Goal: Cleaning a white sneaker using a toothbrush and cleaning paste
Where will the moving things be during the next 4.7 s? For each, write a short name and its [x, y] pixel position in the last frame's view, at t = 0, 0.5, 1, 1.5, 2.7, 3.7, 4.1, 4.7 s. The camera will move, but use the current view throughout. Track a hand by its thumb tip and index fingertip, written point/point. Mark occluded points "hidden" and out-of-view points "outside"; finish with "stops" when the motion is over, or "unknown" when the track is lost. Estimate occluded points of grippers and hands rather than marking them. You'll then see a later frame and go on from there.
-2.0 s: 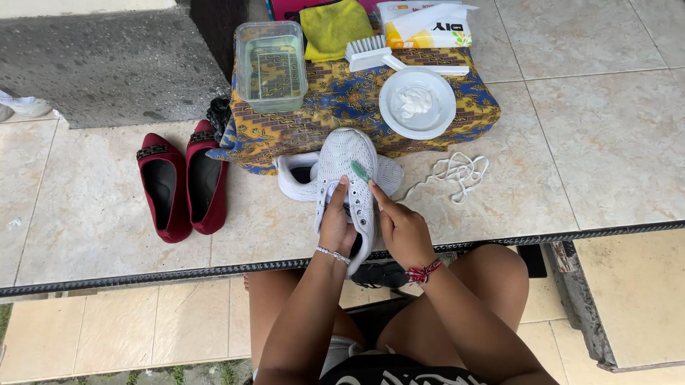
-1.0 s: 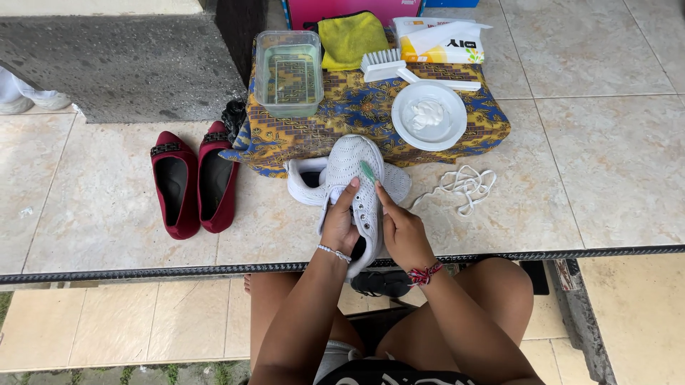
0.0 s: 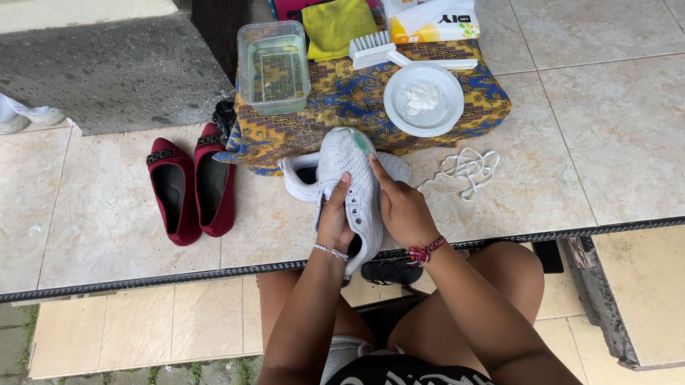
green toothbrush: [368, 153] [357, 138] [365, 159] [377, 198] [372, 184] [367, 145] [377, 194] [383, 200]
right hand: [387, 191]/[371, 158] [378, 187]/[360, 156] [386, 194]/[367, 162] [401, 232]/[380, 203] [394, 219]/[375, 189] [385, 179]/[367, 148] [398, 227]/[380, 196] [404, 237]/[388, 206]

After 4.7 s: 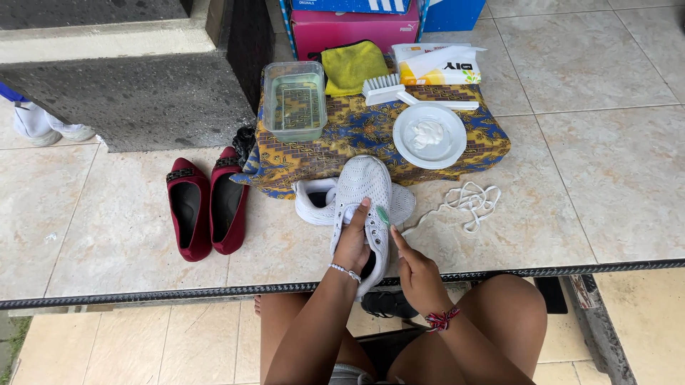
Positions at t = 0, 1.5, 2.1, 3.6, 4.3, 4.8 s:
green toothbrush: [389, 224] [377, 174] [381, 201] [373, 160] [372, 164] [374, 197]
right hand: [408, 261]/[393, 230] [394, 206]/[379, 176] [397, 235]/[381, 203] [386, 190]/[372, 163] [387, 193]/[371, 166] [390, 226]/[374, 202]

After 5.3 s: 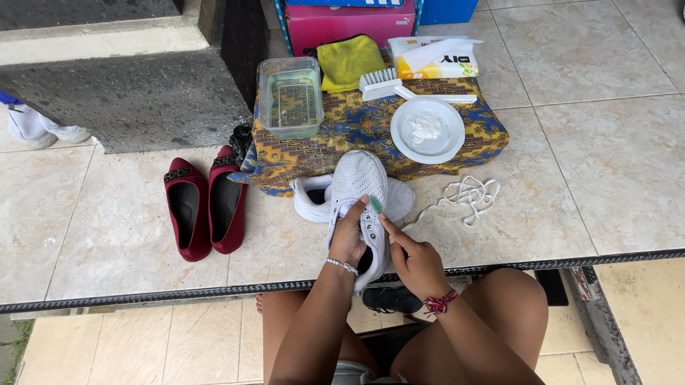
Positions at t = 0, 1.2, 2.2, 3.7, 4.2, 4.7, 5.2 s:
green toothbrush: [380, 213] [371, 179] [379, 204] [373, 184] [383, 212] [368, 165] [367, 160]
right hand: [399, 243]/[379, 216] [386, 211]/[369, 184] [392, 233]/[377, 207] [388, 214]/[372, 189] [399, 241]/[383, 214] [382, 194]/[368, 168] [385, 201]/[369, 174]

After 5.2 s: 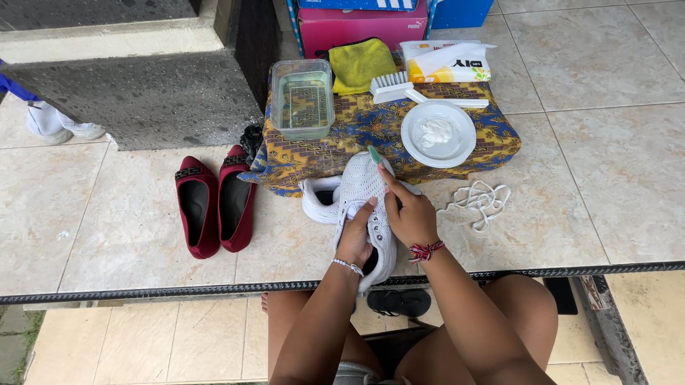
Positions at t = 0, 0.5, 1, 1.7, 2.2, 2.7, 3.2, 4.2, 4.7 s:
green toothbrush: [378, 163] [388, 217] [387, 206] [391, 203] [380, 157] [385, 180] [398, 223] [384, 166] [394, 203]
right hand: [395, 203]/[380, 176] [405, 246]/[389, 220] [403, 237]/[386, 208] [403, 236]/[388, 207] [394, 214]/[381, 185] [397, 209]/[383, 184] [414, 252]/[398, 224] [399, 193]/[383, 165] [409, 229]/[394, 205]

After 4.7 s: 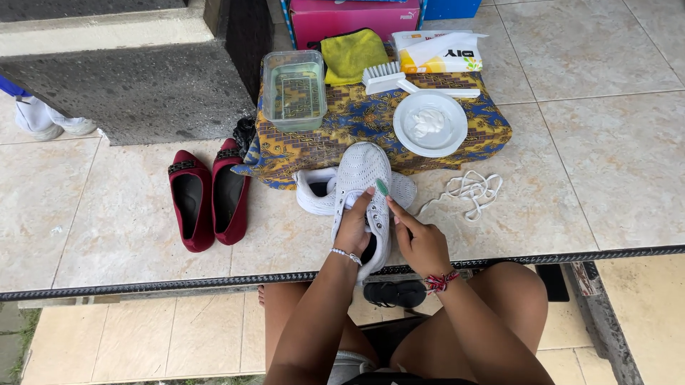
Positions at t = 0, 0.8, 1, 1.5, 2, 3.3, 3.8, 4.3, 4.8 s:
green toothbrush: [386, 195] [380, 178] [375, 150] [381, 186] [387, 213] [383, 202] [374, 154] [370, 155] [380, 187]
right hand: [401, 220]/[386, 197] [393, 205]/[379, 180] [389, 179]/[375, 151] [395, 215]/[379, 190] [401, 242]/[388, 216] [397, 231]/[382, 204] [386, 184]/[372, 155] [383, 184]/[369, 156] [393, 216]/[379, 191]

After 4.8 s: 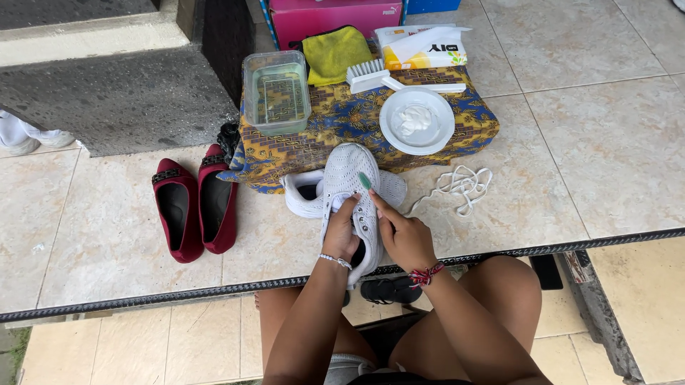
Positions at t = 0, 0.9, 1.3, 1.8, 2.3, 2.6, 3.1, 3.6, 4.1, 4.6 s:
green toothbrush: [369, 188] [372, 166] [373, 216] [367, 179] [360, 144] [370, 199] [355, 141] [302, 103] [294, 108] [345, 140]
right hand: [384, 217]/[369, 193] [385, 193]/[372, 168] [390, 244]/[374, 220] [382, 209]/[366, 182] [374, 172]/[360, 144] [385, 227]/[369, 201] [359, 160]/[354, 123] [308, 107]/[304, 100] [305, 111]/[305, 112] [354, 143]/[338, 130]

